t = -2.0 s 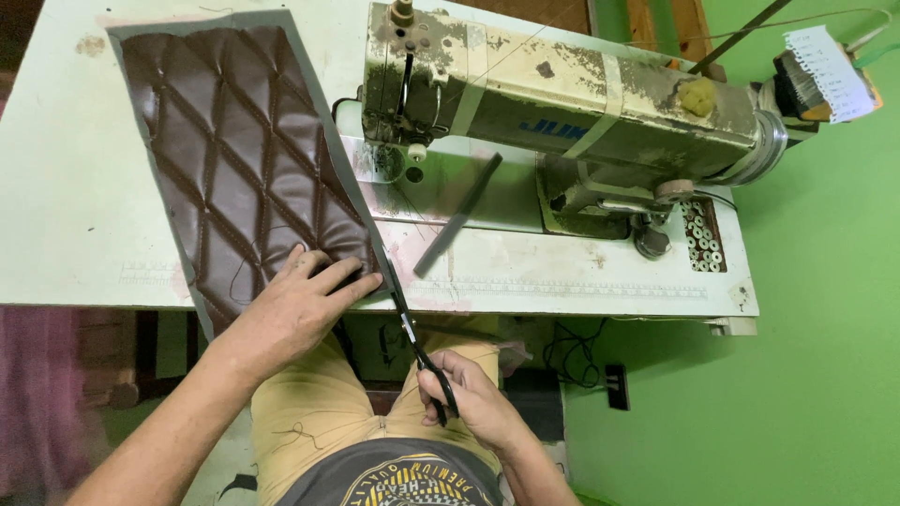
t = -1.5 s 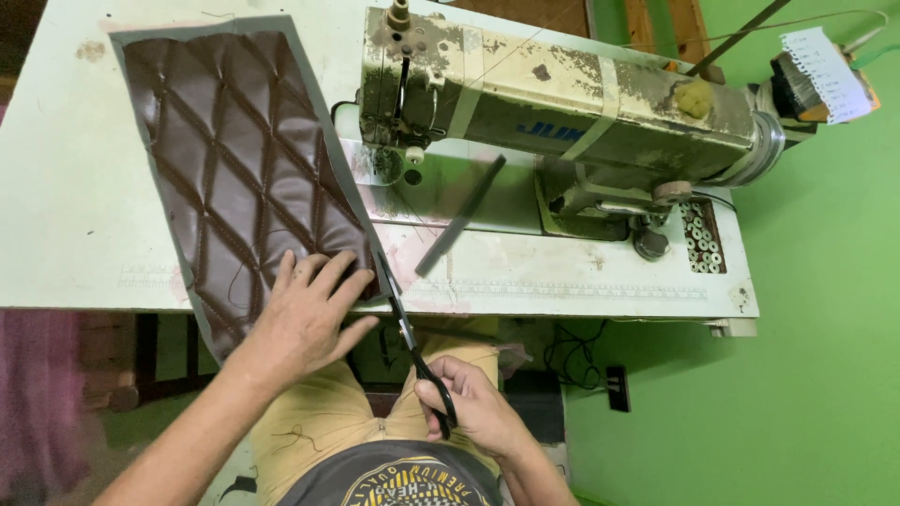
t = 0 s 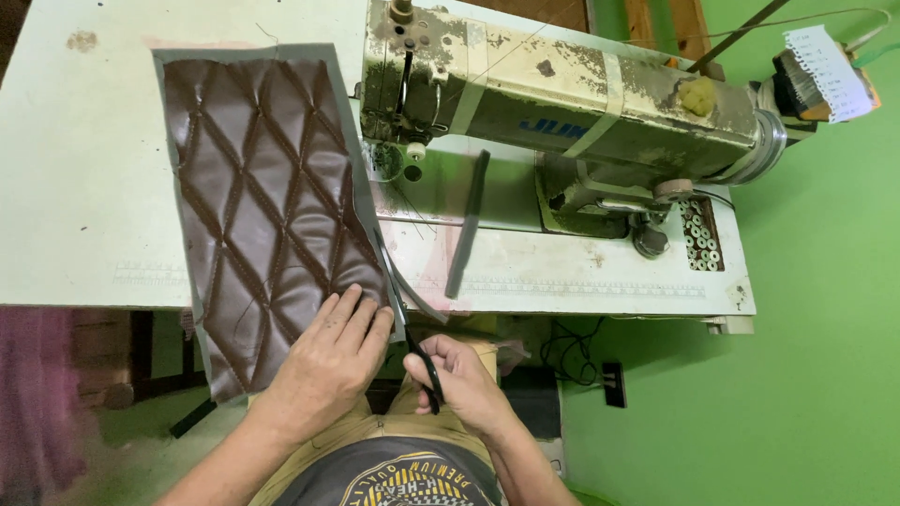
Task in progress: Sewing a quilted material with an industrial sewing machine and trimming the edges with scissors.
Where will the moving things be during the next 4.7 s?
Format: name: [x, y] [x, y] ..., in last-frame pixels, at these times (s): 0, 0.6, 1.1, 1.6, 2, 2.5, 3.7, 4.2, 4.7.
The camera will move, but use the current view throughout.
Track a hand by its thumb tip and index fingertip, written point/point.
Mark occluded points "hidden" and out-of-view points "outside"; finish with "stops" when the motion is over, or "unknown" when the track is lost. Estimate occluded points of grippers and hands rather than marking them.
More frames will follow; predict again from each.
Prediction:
brown quilted leather panel: [274, 218] [280, 247] [283, 264] [294, 293] [287, 307] [298, 331] [308, 356] [274, 354] [244, 352]
black scissors: [409, 337] [406, 327] [404, 319] [408, 318] [404, 322] [405, 311] [402, 296] [398, 275] [403, 267]
left hand: [369, 340]/[386, 313] [378, 378]/[395, 344] [381, 393]/[403, 366] [400, 426]/[413, 397] [403, 435]/[413, 406] [411, 450]/[423, 437] outside/[418, 501] unknown
right hand: [406, 360]/[416, 360] [404, 347]/[403, 353] [401, 342]/[403, 347] [404, 337]/[407, 353] [399, 343]/[400, 356] [403, 331]/[402, 345] [392, 306]/[397, 323] [390, 286]/[397, 308] [398, 282]/[407, 299]

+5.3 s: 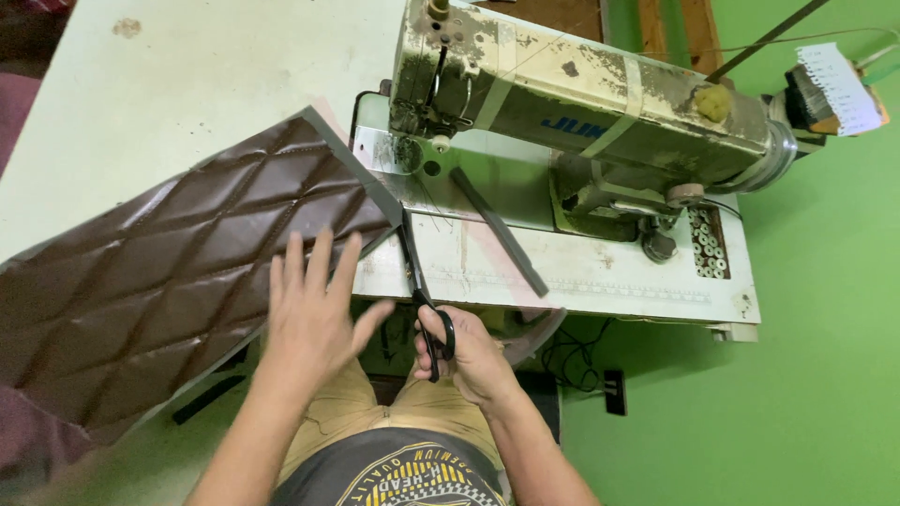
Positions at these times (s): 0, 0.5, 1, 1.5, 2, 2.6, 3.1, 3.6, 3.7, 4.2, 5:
brown quilted leather panel: [183, 274] [183, 189] [182, 200] [184, 203] [183, 204] [181, 210] [184, 222] [182, 233] [182, 230] [182, 240] [168, 247]
black scissors: [419, 288] [426, 309] [415, 300] [415, 295] [414, 299] [411, 294] [407, 280] [408, 274] [407, 272] [403, 262] [394, 239]
left hand: [377, 309]/[345, 245] [340, 243]/[367, 221] [348, 244]/[369, 233] [363, 249]/[371, 242] [380, 245]/[388, 225] [375, 248]/[389, 239] [384, 261]/[389, 251] [385, 274]/[388, 262] [384, 274]/[387, 263] [383, 284]/[388, 273] [368, 303]/[374, 295]
right hand: [421, 313]/[419, 327] [430, 342]/[436, 356] [410, 323]/[417, 338] [410, 317]/[417, 331] [412, 321]/[419, 338] [408, 319]/[416, 335] [404, 302]/[407, 323] [401, 291]/[406, 315] [401, 294]/[407, 315] [395, 281]/[402, 303] [393, 245]/[392, 274]

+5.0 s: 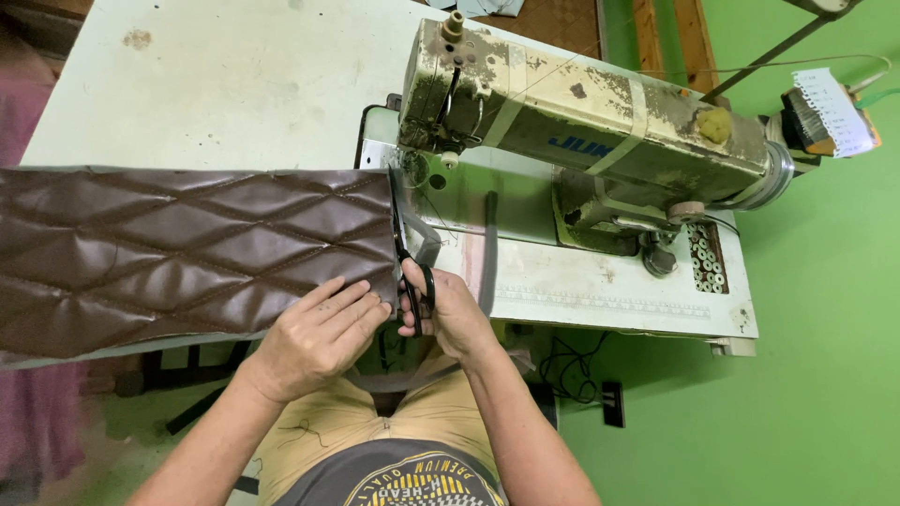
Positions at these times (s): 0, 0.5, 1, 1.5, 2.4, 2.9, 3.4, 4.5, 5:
brown quilted leather panel: [180, 260] [173, 256] [161, 190] [174, 155] [174, 155] [174, 155] [174, 155] [218, 162] [206, 159]
black scissors: [402, 253] [401, 256] [418, 253] [426, 277] [523, 196] [519, 193] [514, 189] [522, 197] [519, 197]
long gray foam strip: [373, 384] [373, 384] [373, 384] [420, 349] [483, 404] [339, 427] hidden hidden hidden
short bent gray foam strip: [420, 232] [420, 232] [420, 232] [414, 229] [495, 275] hidden hidden hidden hidden
left hand: [377, 317]/[383, 309] [368, 328]/[375, 319] [321, 309]/[332, 298] [442, 348]/[411, 277] [466, 324]/[475, 298] outside/[127, 480] unknown
right hand: [402, 259]/[399, 287] [396, 268]/[401, 291] [411, 278]/[425, 291] [448, 317]/[448, 314] [519, 229]/[537, 226] [520, 222]/[534, 233] [520, 224]/[526, 240] [523, 229]/[533, 222] [518, 233]/[528, 225]

